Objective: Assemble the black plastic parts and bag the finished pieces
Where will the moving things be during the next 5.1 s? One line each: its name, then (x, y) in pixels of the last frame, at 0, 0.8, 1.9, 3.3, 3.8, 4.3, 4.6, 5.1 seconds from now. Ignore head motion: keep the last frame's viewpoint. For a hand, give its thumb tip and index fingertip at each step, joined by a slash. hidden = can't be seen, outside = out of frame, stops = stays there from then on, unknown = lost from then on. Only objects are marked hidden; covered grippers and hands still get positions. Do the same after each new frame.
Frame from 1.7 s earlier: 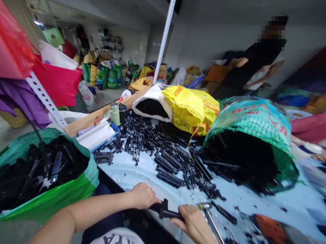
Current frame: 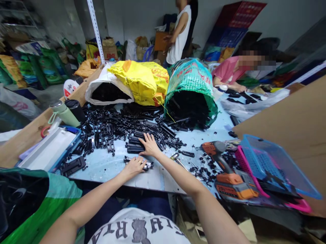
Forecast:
black plastic folding assembly: (140, 163) (137, 155) stops
black plastic base plate: hidden hidden (151, 119) (154, 175) (147, 169) (142, 162) (138, 162) (139, 164)
left hand: (145, 171)/(147, 160) (142, 160)/(141, 149) (116, 163)/(113, 156) (129, 164)/(132, 158) (135, 166)/(137, 159) (134, 164)/(135, 156) (131, 161)/(133, 154) (133, 164)/(135, 158)
right hand: (140, 155)/(139, 139) (145, 128)/(145, 123) (147, 124)/(149, 119) (156, 180)/(153, 170) (140, 165)/(138, 154) (137, 168)/(135, 154) (134, 166)/(133, 152) (136, 170)/(135, 157)

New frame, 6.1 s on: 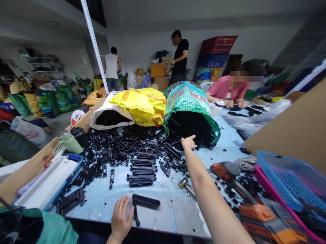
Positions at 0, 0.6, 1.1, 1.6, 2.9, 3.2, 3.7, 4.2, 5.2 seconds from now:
black plastic base plate: (146, 201) (146, 201) (147, 203) (140, 203) hidden (149, 207) (149, 207) (149, 207) (144, 207)
forked black plastic arm: hidden hidden (177, 129) (157, 216) (163, 213) (164, 214) (164, 211) (172, 212) (160, 212)
left hand: (131, 207)/(131, 197) (131, 207)/(130, 199) (144, 206)/(146, 195) (150, 206)/(151, 197) (179, 170)/(181, 169) (175, 172)/(179, 172) (137, 182)/(134, 180) (131, 195)/(130, 194) (136, 200)/(137, 201)
right hand: (183, 138)/(193, 136) (182, 136)/(191, 139) (179, 137)/(181, 136) (161, 219)/(165, 213) (167, 216)/(169, 210) (166, 216)/(169, 210) (164, 203)/(166, 197) (182, 160)/(182, 159) (162, 203)/(161, 208)

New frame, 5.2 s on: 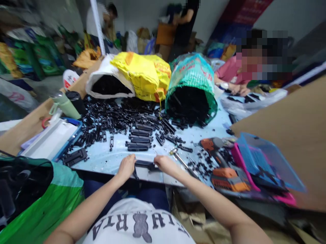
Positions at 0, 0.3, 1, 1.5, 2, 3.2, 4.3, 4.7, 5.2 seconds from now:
black plastic base plate: (144, 164) (143, 165) (135, 161) (135, 164) (134, 164) (134, 163) (143, 168) (157, 196) (132, 160)
forked black plastic arm: (154, 169) (153, 172) (157, 174) (161, 174) hidden (161, 171) (155, 171) hidden hidden
left hand: (135, 160)/(135, 161) (135, 159)/(136, 159) (138, 168)/(139, 170) (137, 168)/(136, 170) (136, 168)/(137, 169) (131, 165)/(130, 167) (144, 163)/(138, 164) (143, 195)/(154, 182) (150, 153)/(146, 141)
right hand: (157, 163)/(155, 166) (148, 164)/(145, 161) (140, 164)/(135, 157) (141, 164)/(134, 157) (140, 164)/(134, 156) (137, 162)/(127, 155) (156, 172)/(162, 171) (150, 169)/(145, 163) (212, 153)/(222, 151)

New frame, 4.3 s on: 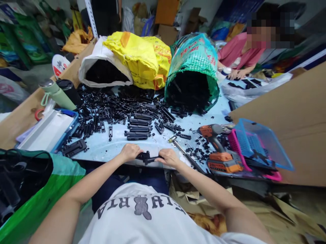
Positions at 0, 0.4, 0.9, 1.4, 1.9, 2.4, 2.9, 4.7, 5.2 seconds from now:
black plastic base plate: (143, 157) (158, 181) (132, 150) (132, 150) (132, 150) hidden hidden hidden hidden
orange and grey cordless driver: (216, 146) (216, 146) (219, 142) (216, 144) (168, 115) (141, 107) hidden (162, 115) (160, 119)
left hand: (143, 152)/(138, 153) (143, 182)/(154, 169) (149, 142)/(145, 130) (151, 131)/(146, 123) (155, 136)/(148, 125) (154, 136)/(148, 124) (154, 138)/(146, 125) (143, 131)/(142, 124) (143, 131)/(142, 124)
right hand: (155, 159)/(161, 158) (149, 157)/(144, 151) (211, 140)/(220, 137) (202, 139)/(204, 138) (163, 121)/(160, 117) (141, 115)/(141, 114) unknown

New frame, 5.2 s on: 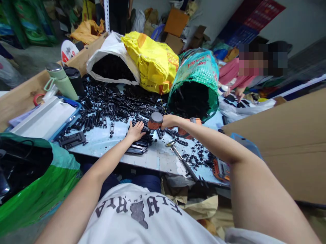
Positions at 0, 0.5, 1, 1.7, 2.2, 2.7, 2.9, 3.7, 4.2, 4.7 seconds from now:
orange and grey cordless driver: (167, 123) (165, 133) (164, 143) (170, 156) (221, 156) (219, 158) stops
bunch of assembled black plastic pieces: (140, 138) (140, 138) (140, 138) (140, 138) (140, 138) (140, 138) (140, 138) (136, 140) (101, 135) outside
left hand: (146, 132)/(145, 125) (150, 147)/(146, 136) (145, 156)/(145, 141) (145, 155)/(145, 141) (146, 153)/(145, 151) (140, 151)/(141, 147) (136, 152)/(135, 154) (137, 143)/(135, 144) (84, 136)/(85, 130) outside
right hand: (163, 130)/(163, 128) (162, 138)/(163, 136) (162, 146)/(162, 143) (162, 157)/(162, 153) (203, 148)/(204, 147) unknown

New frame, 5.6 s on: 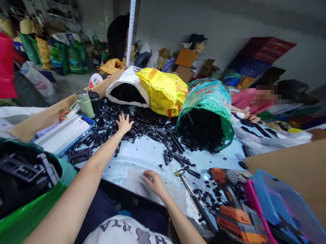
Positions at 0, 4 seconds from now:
left hand: (132, 122)/(128, 116) (121, 170)/(122, 166)
right hand: (144, 175)/(143, 173) (179, 218)/(164, 198)

